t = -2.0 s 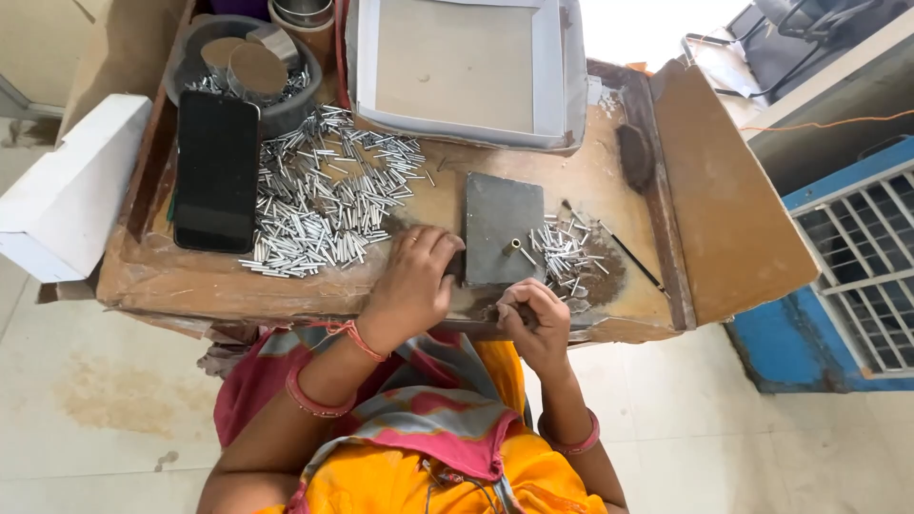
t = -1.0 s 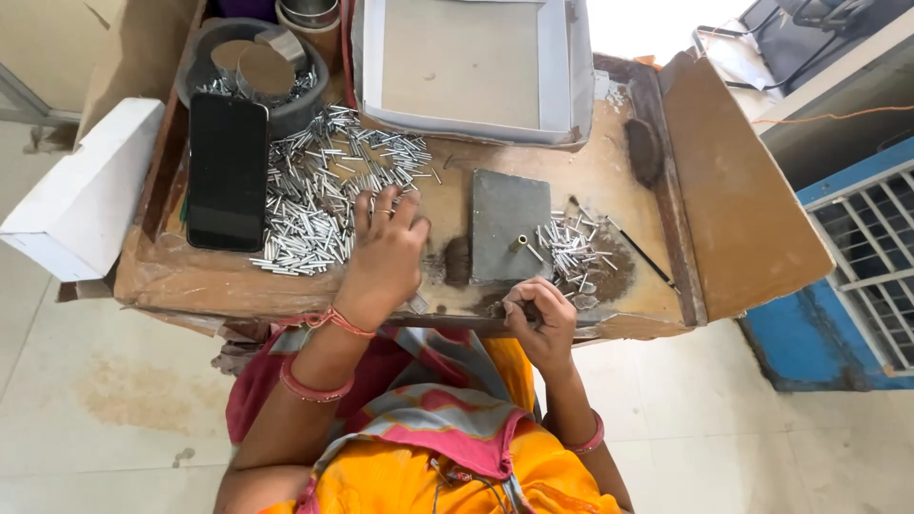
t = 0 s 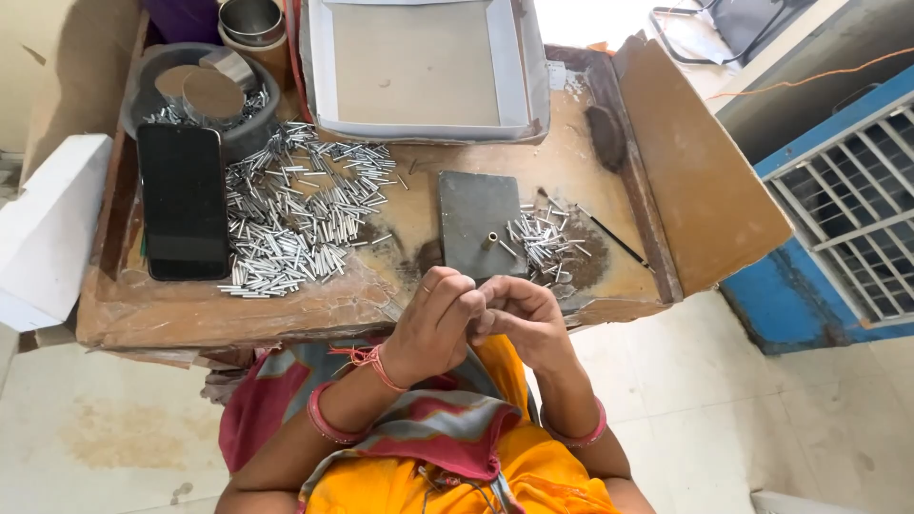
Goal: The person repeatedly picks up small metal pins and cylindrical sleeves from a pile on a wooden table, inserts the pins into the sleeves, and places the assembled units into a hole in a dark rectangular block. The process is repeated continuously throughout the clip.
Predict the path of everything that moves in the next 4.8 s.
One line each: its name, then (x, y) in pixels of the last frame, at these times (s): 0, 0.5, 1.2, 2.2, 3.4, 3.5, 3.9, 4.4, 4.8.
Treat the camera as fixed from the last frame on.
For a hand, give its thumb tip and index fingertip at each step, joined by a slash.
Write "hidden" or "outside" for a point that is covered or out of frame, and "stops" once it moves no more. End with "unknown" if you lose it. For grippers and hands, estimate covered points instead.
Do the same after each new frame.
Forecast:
small silver metal sleeve: (476, 296) (489, 303) (487, 308) (495, 313) (502, 247) hidden hidden hidden hidden
left hand: (469, 317)/(480, 299) (482, 308)/(473, 304) (485, 316)/(475, 312) (493, 317)/(482, 315) (434, 288)/(435, 251) (440, 280)/(439, 248) (399, 224)/(418, 221) (422, 270)/(419, 257) (431, 292)/(441, 253)
right hand: (489, 316)/(482, 305) (512, 312)/(507, 304) (495, 317)/(496, 304) (507, 318)/(506, 310) (510, 251)/(508, 242) (483, 259)/(479, 253) (428, 261)/(423, 247) (431, 265)/(431, 257) (464, 279)/(461, 275)

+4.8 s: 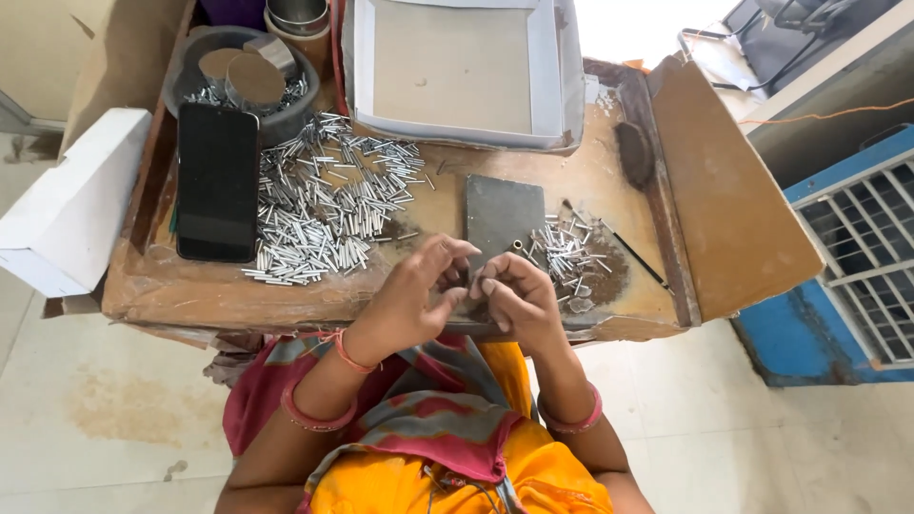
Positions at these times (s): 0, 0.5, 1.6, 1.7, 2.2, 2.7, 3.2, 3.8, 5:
small silver metal sleeve: hidden hidden hidden hidden (501, 295) (507, 305) (508, 312) (500, 304) (508, 313)
left hand: (458, 294)/(472, 255) (465, 282)/(465, 277) (457, 276)/(467, 262) (472, 293)/(486, 279) (500, 311)/(508, 290) (496, 312)/(504, 307) (502, 316)/(489, 312) (495, 309)/(486, 305) (502, 318)/(494, 311)
right hand: (489, 284)/(487, 280) (472, 324)/(474, 313) (497, 297)/(494, 293) (501, 296)/(498, 295) (516, 298)/(509, 299) (526, 319)/(522, 310) (528, 318)/(524, 311) (530, 320)/(530, 312) (525, 322)/(524, 307)

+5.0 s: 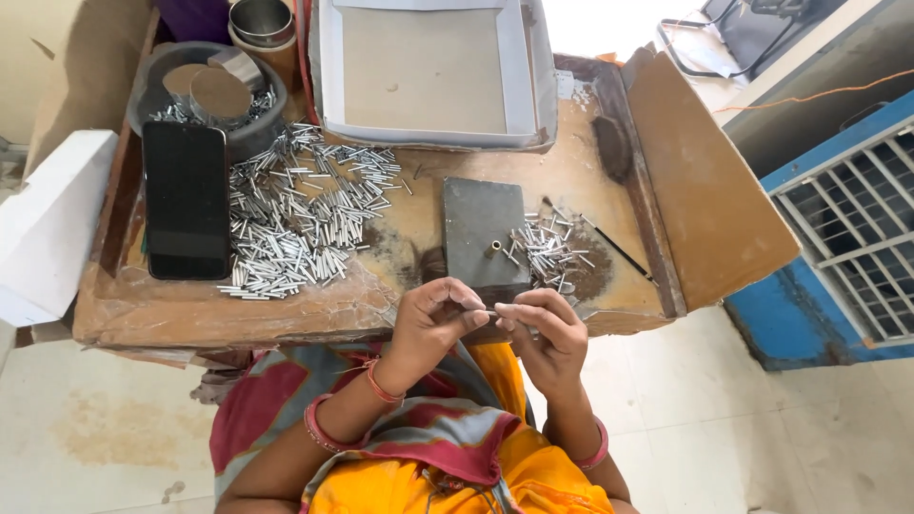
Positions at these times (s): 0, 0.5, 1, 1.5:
small silver metal sleeve: (488, 311) (495, 316) (495, 317) (473, 290)
left hand: (483, 317)/(475, 310) (489, 318)/(480, 316) (491, 317)/(475, 321) (478, 293)/(462, 300)
right hand: (505, 319)/(503, 304) (501, 324)/(506, 312) (506, 320)/(510, 311) (480, 308)/(484, 290)

